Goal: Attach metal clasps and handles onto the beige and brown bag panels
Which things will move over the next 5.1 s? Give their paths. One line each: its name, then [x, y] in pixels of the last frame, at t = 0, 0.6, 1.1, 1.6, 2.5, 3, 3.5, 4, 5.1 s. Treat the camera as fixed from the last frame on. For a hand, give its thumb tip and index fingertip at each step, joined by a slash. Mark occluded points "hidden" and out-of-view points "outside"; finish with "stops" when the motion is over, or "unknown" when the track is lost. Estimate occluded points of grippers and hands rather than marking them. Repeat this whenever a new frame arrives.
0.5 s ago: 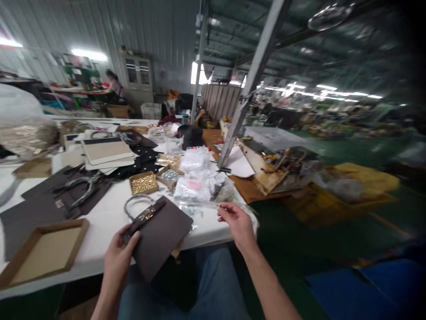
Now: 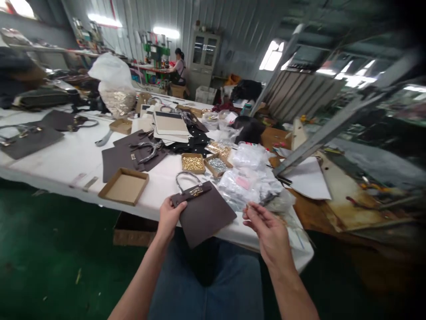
brown and beige bag panel with handle: [203, 213] [193, 215] [192, 219] [186, 217] [189, 219] [190, 223] [196, 223] [196, 227] [203, 227]
small gold metal clasp: [247, 207] [194, 201] [186, 198] [181, 194] [179, 201] [180, 204] [182, 203] hidden hidden
left hand: [188, 201]/[180, 195] [185, 200]/[176, 195] [170, 197]/[174, 207] [169, 195]/[178, 200] [169, 198]/[177, 202] [170, 199]/[177, 205] [172, 200]/[178, 207] [185, 204]/[181, 204] [181, 210]/[179, 210]
right hand: [249, 211]/[249, 205] [193, 202]/[196, 199] [184, 201]/[188, 198] [183, 197]/[183, 191] [181, 203]/[180, 203] [183, 205]/[180, 206] [183, 205]/[179, 208] [216, 216]/[213, 206] [267, 219]/[271, 214]

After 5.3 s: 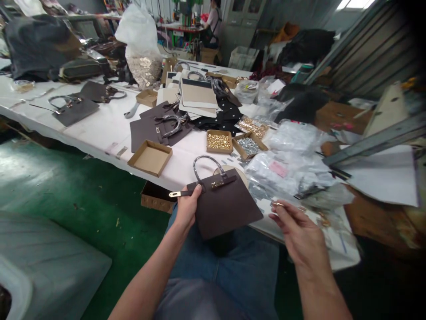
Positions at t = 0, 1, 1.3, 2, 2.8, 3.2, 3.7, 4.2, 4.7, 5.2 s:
brown and beige bag panel with handle: [224, 204] [213, 206] [214, 206] [223, 206] [230, 208] [234, 209] [237, 211] [239, 215] [236, 212] [240, 224]
small gold metal clasp: [277, 204] [212, 196] [231, 182] [242, 181] [246, 183] [246, 184] [245, 184] hidden hidden hidden
left hand: [201, 185]/[199, 186] [202, 187]/[200, 187] [200, 185]/[198, 186] [209, 187]/[208, 188] [219, 193]/[217, 189] [222, 196]/[221, 190] [227, 204]/[228, 195] [231, 208]/[231, 199] [226, 197]/[223, 191] [231, 201]/[228, 198]
right hand: [276, 208]/[278, 203] [213, 201]/[213, 190] [233, 183]/[232, 175] [246, 181]/[245, 179] [249, 185]/[244, 181] [249, 186]/[243, 185] [249, 187]/[242, 188] [246, 187]/[241, 190] [254, 187]/[268, 169] [272, 211]/[264, 203]

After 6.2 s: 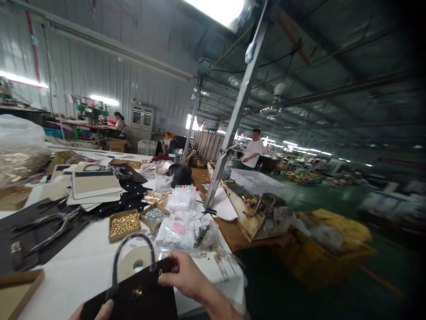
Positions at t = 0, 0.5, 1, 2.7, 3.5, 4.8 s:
brown and beige bag panel with handle: [136, 300] outside [132, 299] [134, 317] [139, 291] [140, 291]
small gold metal clasp: [160, 272] [151, 262] hidden hidden hidden hidden
right hand: [160, 285]/[163, 268] [154, 267]/[158, 244] outside/[111, 305] [171, 274]/[174, 256] [156, 251]/[157, 252] [156, 252]/[162, 250]

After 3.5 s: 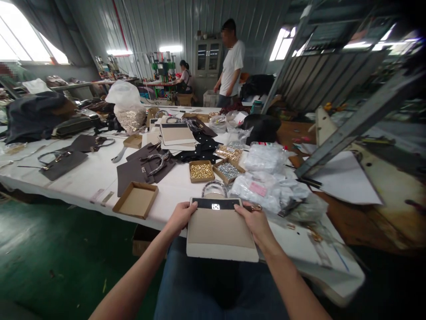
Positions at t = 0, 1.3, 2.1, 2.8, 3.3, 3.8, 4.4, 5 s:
small metal backing washer: hidden hidden hidden [273, 229] [263, 225] [238, 219] [203, 211] [197, 208]
left hand: [200, 201]/[194, 211] [200, 205]/[193, 209] [199, 207]/[190, 208] [201, 206]/[195, 208] [200, 207]/[192, 209] [195, 209]/[189, 212] [199, 206]/[192, 214] [198, 205]/[193, 213]
right hand: [234, 205]/[234, 205] [234, 205]/[238, 205] [235, 205]/[242, 205] [275, 230]/[273, 227] [263, 229]/[263, 224] unknown

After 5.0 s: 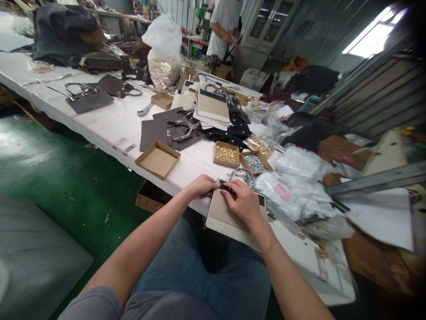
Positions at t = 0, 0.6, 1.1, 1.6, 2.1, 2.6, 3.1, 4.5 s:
left hand: [223, 185]/[216, 190] [221, 188]/[218, 188] [220, 189]/[216, 187] [221, 188]/[218, 186] [221, 189]/[217, 187] [220, 188]/[217, 188] [224, 192]/[216, 192] [228, 194]/[221, 194]

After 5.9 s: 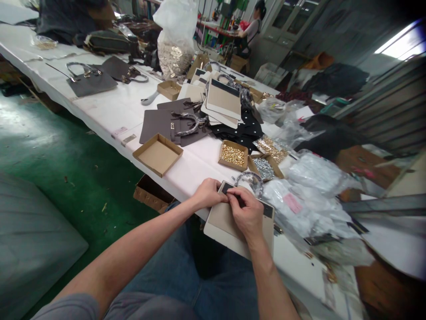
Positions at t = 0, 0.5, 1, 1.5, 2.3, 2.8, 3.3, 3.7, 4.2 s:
brown and beige bag panel with handle: [238, 222] [237, 221] [238, 221] [242, 222] [246, 225] [244, 223] [245, 225] [245, 226] [235, 220]
dark metal hand tool: [321, 240] [321, 240] [321, 240] [321, 240] [321, 240] [321, 240] [360, 254] [383, 269] [271, 184]
right hand: [232, 194]/[228, 193] [232, 191]/[229, 190] [232, 190]/[229, 189] [234, 191]/[229, 188] [248, 196]/[242, 190] [343, 248]/[343, 249] [347, 248]/[348, 245] [354, 255]/[379, 249] [280, 171]/[269, 178]

